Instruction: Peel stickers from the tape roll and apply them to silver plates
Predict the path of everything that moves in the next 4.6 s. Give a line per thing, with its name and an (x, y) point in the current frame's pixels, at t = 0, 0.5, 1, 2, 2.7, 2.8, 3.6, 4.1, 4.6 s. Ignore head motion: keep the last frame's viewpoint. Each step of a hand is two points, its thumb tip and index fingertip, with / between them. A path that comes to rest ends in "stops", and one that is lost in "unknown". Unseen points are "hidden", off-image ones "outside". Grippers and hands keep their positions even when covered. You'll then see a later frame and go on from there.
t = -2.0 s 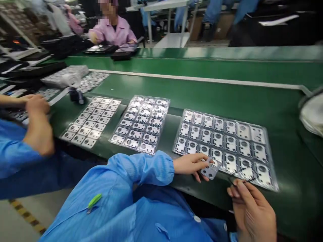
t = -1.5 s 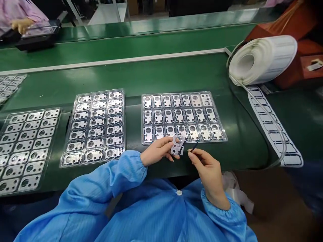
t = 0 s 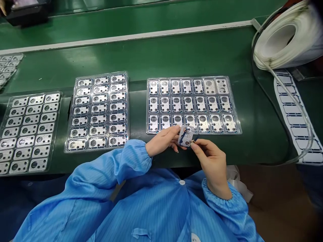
left hand: (184, 125)/(190, 133) (183, 125)/(191, 133) (184, 125)/(191, 133) (189, 144)/(189, 133) stops
right hand: (191, 145)/(192, 144) (191, 144)/(191, 142) (191, 143)/(191, 142) (191, 144)/(191, 144) (193, 144)/(191, 144) (192, 144)/(191, 144) (196, 150)/(187, 142) (196, 147)/(188, 138) (200, 143)/(192, 133)

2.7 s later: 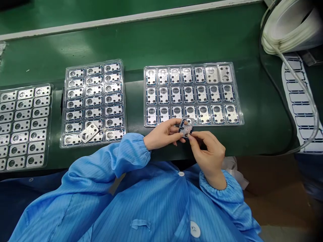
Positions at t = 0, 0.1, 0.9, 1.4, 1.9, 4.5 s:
silver plate with holes: (186, 128) (186, 128) (183, 126) (182, 126) (184, 127) (177, 153)
thin black sticker: (187, 128) (187, 128) (184, 128) (184, 129) (185, 128) (180, 152)
left hand: (189, 137)/(188, 125) (189, 137)/(188, 125) (190, 136)/(186, 126) (190, 135)/(185, 126) (190, 136)/(186, 127) (189, 141)/(184, 141)
right hand: (192, 136)/(190, 137) (191, 136)/(190, 136) (195, 142)/(186, 134) (195, 139)/(187, 131) (199, 136)/(191, 126) unknown

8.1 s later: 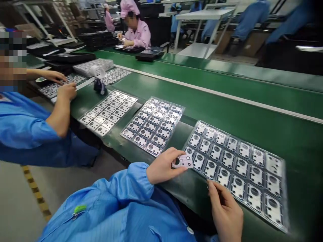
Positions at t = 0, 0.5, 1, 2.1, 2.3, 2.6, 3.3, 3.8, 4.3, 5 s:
silver plate with holes: (183, 161) (199, 176) (203, 177) (209, 185) stops
thin black sticker: (207, 184) (206, 175) (211, 178) (213, 185) (213, 186) (213, 184) (215, 184) (211, 185) stops
left hand: (186, 169)/(187, 155) (203, 174)/(203, 170) (212, 179)/(208, 172) (210, 193)/(214, 183) (211, 195)/(217, 184) (211, 193)/(218, 183) (211, 190)/(216, 182) (212, 189)/(214, 181) (209, 191)/(217, 183) (213, 187)/(214, 180)
right hand: (210, 185)/(209, 183) (212, 178)/(207, 177) (218, 184)/(216, 177) (217, 196)/(213, 185) (216, 193)/(217, 184) (218, 193)/(217, 184) (221, 191)/(217, 186) (221, 192)/(216, 185) (220, 191)/(216, 186) (225, 194)/(218, 187)

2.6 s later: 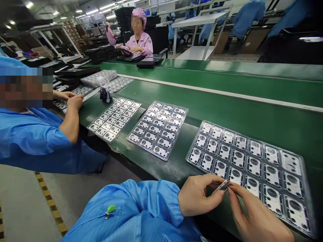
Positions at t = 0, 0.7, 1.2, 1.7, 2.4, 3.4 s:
thin black sticker: (225, 185) (226, 184) (223, 185) (223, 185) (225, 187) (219, 191)
left hand: (224, 194)/(230, 183) (223, 191)/(228, 182) (224, 189)/(226, 181) (222, 192)/(229, 184) (225, 187)/(225, 180) (227, 182)/(221, 181)
right hand: (231, 194)/(229, 184) (235, 191)/(229, 186) (234, 192)/(228, 186) (233, 192)/(228, 186) (239, 194)/(231, 187) (225, 186)/(219, 192)

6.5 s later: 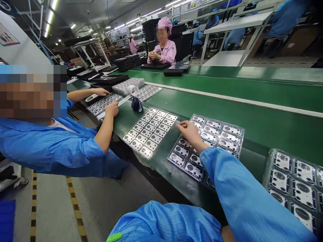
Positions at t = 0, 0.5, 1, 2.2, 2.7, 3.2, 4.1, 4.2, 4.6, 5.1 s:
black tweezers: (179, 123) (235, 171) outside hidden outside hidden hidden hidden hidden hidden

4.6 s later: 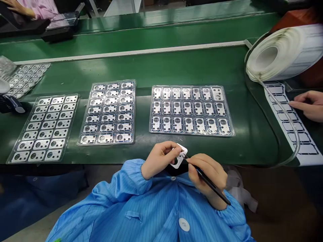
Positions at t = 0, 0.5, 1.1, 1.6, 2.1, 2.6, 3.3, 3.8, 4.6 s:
silver plate with holes: (179, 156) (179, 157) (177, 152) (178, 150) (178, 150) (177, 151) (177, 151) (176, 151) (169, 147)
black tweezers: (207, 180) (207, 174) (216, 161) (211, 164) (208, 165) (208, 166) (205, 169) (200, 172) (212, 182)
left hand: (185, 149)/(182, 154) (185, 148)/(183, 154) (181, 148)/(179, 141) (182, 148)/(180, 142) (181, 149)/(179, 143) (182, 149)/(179, 143) (181, 148)/(178, 143) (182, 147)/(178, 144) (175, 142)/(171, 139)
right hand: (190, 164)/(187, 162) (191, 161)/(188, 159) (206, 152)/(202, 153) (198, 154)/(194, 155) (193, 155)/(190, 156) (192, 155)/(188, 156) (190, 156)/(186, 157) (187, 158)/(184, 159) (195, 162)/(191, 163)

